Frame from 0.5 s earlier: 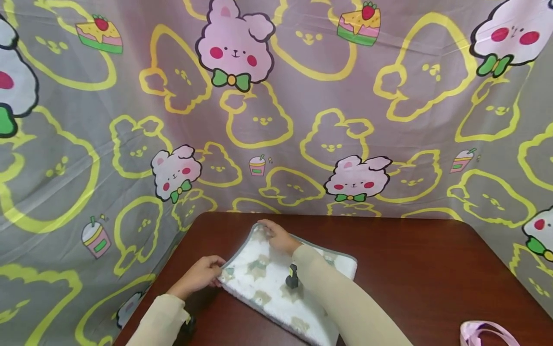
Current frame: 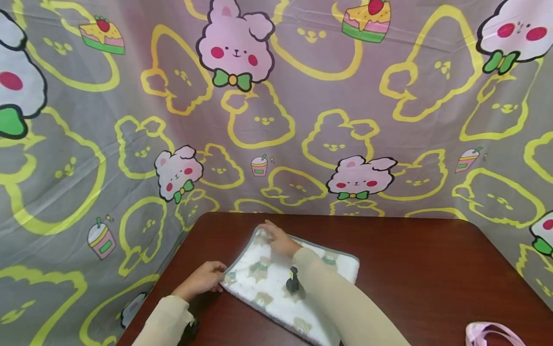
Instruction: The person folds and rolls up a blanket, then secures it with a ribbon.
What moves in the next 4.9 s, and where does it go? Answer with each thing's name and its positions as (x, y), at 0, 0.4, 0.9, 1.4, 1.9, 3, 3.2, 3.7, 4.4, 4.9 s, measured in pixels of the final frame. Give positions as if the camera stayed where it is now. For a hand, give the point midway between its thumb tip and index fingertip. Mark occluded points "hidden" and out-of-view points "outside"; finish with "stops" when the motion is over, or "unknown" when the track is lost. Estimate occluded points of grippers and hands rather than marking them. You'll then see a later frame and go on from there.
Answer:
left hand: (224, 276) (223, 281) (222, 282) (224, 282) (224, 277) (225, 269) (227, 275) (230, 274) (236, 262) (238, 267)
right hand: (266, 235) (294, 235) (326, 240) (339, 252) (345, 259) (355, 270) (357, 269) (359, 278) (365, 299) (359, 291)

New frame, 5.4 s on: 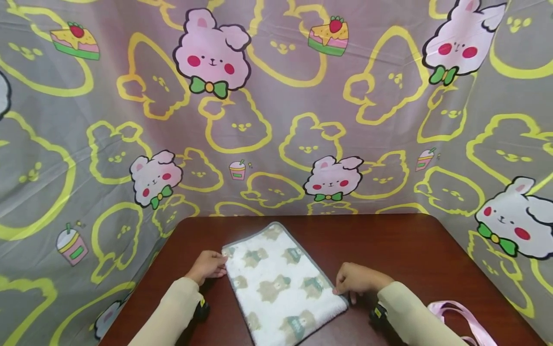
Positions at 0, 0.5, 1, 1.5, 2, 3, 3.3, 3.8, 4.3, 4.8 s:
left hand: (225, 260) (232, 255) (239, 250) (245, 245) (249, 244) (243, 286) (243, 297) (243, 300) (241, 312) (242, 315)
right hand: (337, 296) (340, 308) (341, 318) (341, 328) (340, 335) (312, 237) (310, 234) (310, 238) (314, 255) (320, 282)

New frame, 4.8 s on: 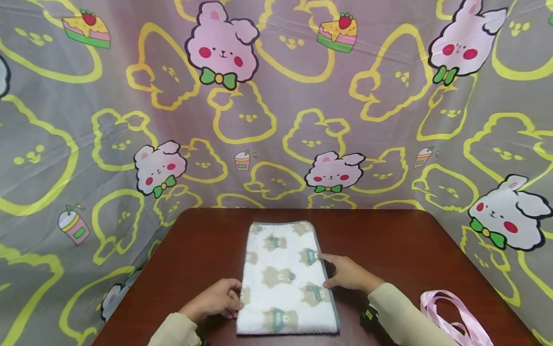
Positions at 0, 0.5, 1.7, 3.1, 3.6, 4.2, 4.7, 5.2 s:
left hand: (245, 301) (243, 297) (255, 329) (250, 302) (250, 286) (251, 289) (252, 283) (251, 282)
right hand: (320, 271) (321, 280) (316, 328) (324, 301) (326, 284) (327, 291) (324, 284) (323, 283)

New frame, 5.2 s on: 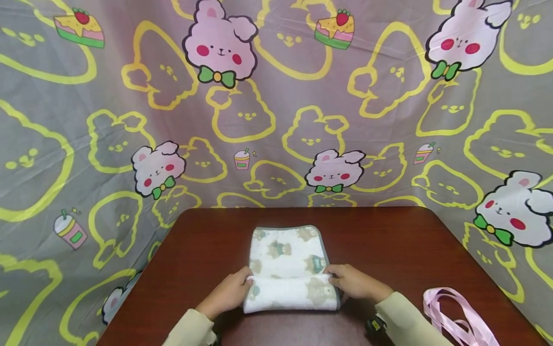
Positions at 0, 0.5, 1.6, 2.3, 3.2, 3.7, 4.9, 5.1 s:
left hand: (252, 283) (253, 287) (250, 281) (251, 279) (251, 279) (269, 283) (252, 295) (253, 297)
right hand: (325, 282) (324, 280) (302, 297) (317, 277) (302, 295) (302, 296) (326, 291) (326, 291)

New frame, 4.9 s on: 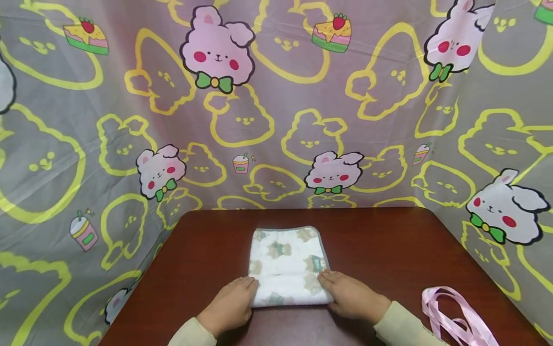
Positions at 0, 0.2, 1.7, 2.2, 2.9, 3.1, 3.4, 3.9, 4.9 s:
white bear-print blanket with gray trim: (288, 268) (288, 268) (291, 266) (292, 266) (293, 270) (293, 272) stops
left hand: (252, 295) (253, 297) (256, 290) (256, 290) (256, 284) (257, 282) (259, 285) (260, 284) (279, 280)
right hand: (325, 291) (325, 291) (326, 287) (327, 286) (327, 280) (325, 274) (325, 275) (324, 272) (325, 263)

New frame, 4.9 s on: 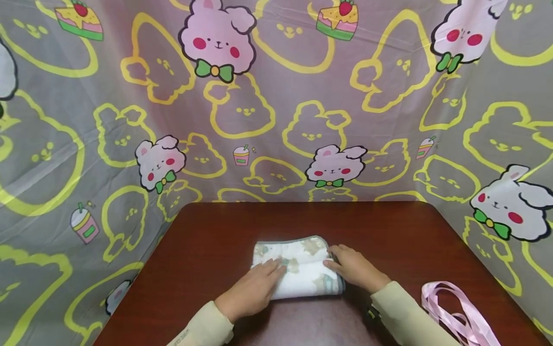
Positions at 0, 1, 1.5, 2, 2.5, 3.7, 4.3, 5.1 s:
left hand: (279, 275) (280, 287) (262, 284) (261, 290) (261, 285) (259, 266) (261, 267) (262, 257)
right hand: (325, 258) (321, 283) (331, 280) (332, 281) (333, 283) (328, 253) (327, 255) (325, 251)

